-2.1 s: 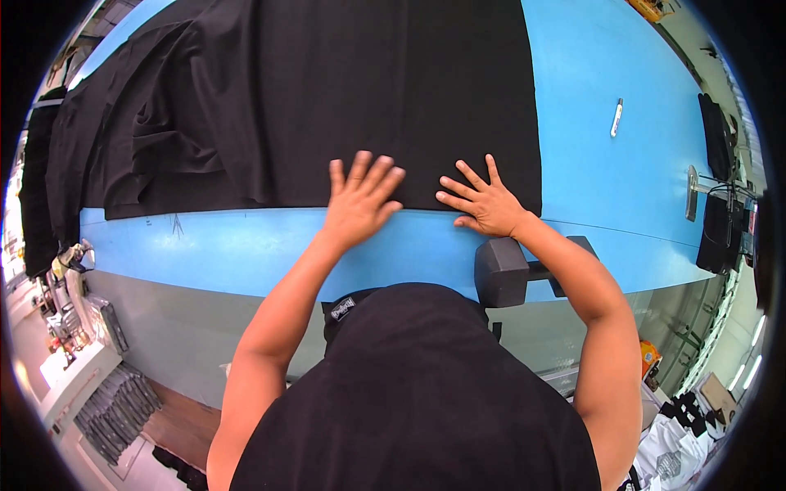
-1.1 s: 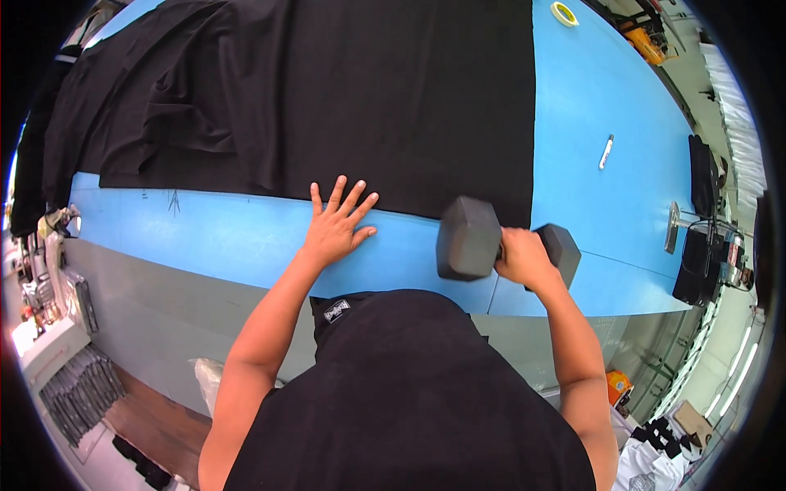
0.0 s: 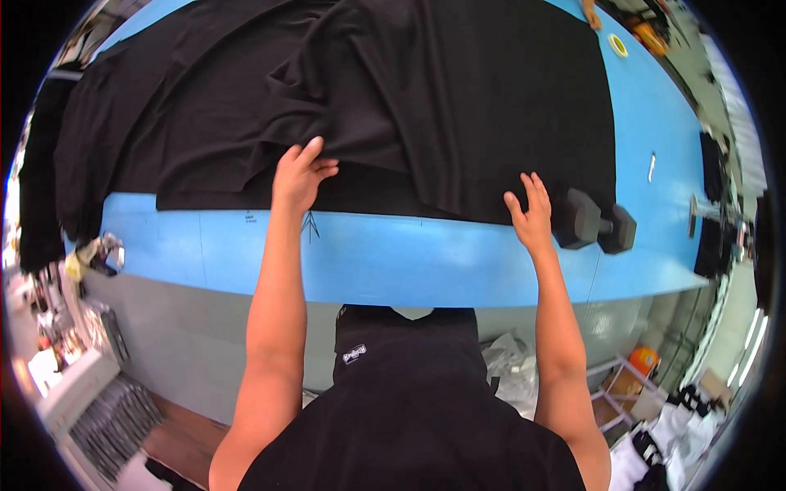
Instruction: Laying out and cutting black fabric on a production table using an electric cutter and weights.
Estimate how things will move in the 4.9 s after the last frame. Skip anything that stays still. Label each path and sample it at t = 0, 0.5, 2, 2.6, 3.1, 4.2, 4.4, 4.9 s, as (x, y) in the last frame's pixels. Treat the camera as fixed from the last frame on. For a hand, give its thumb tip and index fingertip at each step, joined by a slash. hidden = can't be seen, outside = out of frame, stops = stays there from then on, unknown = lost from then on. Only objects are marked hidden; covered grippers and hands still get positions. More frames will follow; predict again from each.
black fabric: (356, 104) (329, 116) (234, 126) (232, 112) (237, 120) (239, 123) (232, 124) (230, 128)
left hand: (308, 143)/(309, 148) (246, 201)/(252, 210) (282, 204)/(270, 219) (189, 162)/(188, 156) (124, 173)/(125, 171) (157, 166)/(155, 175) (149, 170)/(151, 175) (145, 212)/(147, 205)
right hand: (507, 197)/(522, 176) (513, 184)/(532, 162) (330, 180)/(347, 148) unknown

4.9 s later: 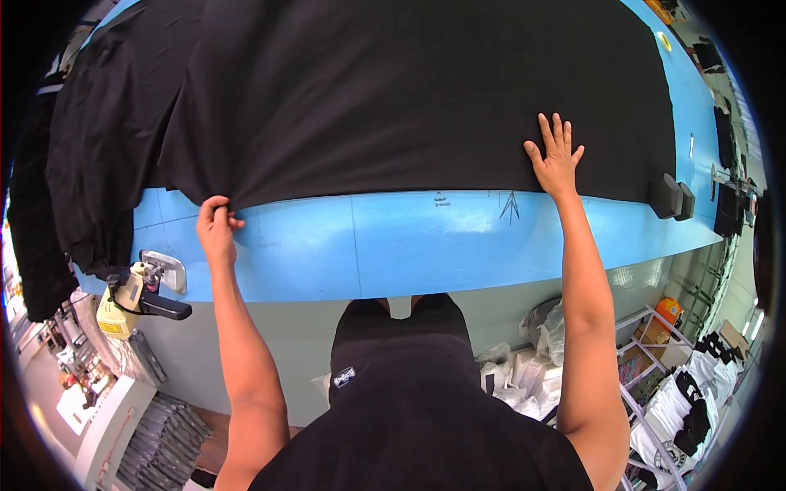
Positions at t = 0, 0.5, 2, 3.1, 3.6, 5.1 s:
black fabric: (356, 86) (356, 90) (302, 100) (320, 78) stops
left hand: (220, 207)/(222, 196) (220, 213)/(228, 207) (274, 197)/(274, 193) (290, 160)/(285, 141) (318, 157)/(298, 124) (187, 344)/(191, 333)
right hand: (524, 144)/(541, 116) (436, 143)/(449, 100) unknown

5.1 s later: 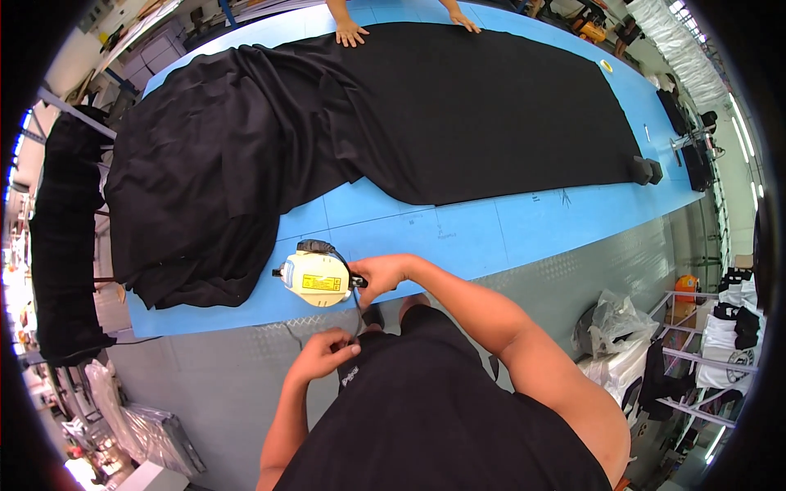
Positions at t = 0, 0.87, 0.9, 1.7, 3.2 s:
black fabric: (362, 123) (373, 114) (374, 116) (378, 120) (348, 95)
cream electric fabric cutter: (316, 275) (512, 246) (510, 250) (481, 237) (411, 20)
left hand: (357, 346)/(354, 339) (408, 205)/(410, 198) (407, 206)/(409, 200) (412, 214)/(416, 209) (375, 235)/(379, 235)
right hand: (361, 304)/(340, 282) (500, 288)/(500, 281) (501, 292)/(500, 286) (470, 278)/(473, 266) (401, 43)/(402, 45)

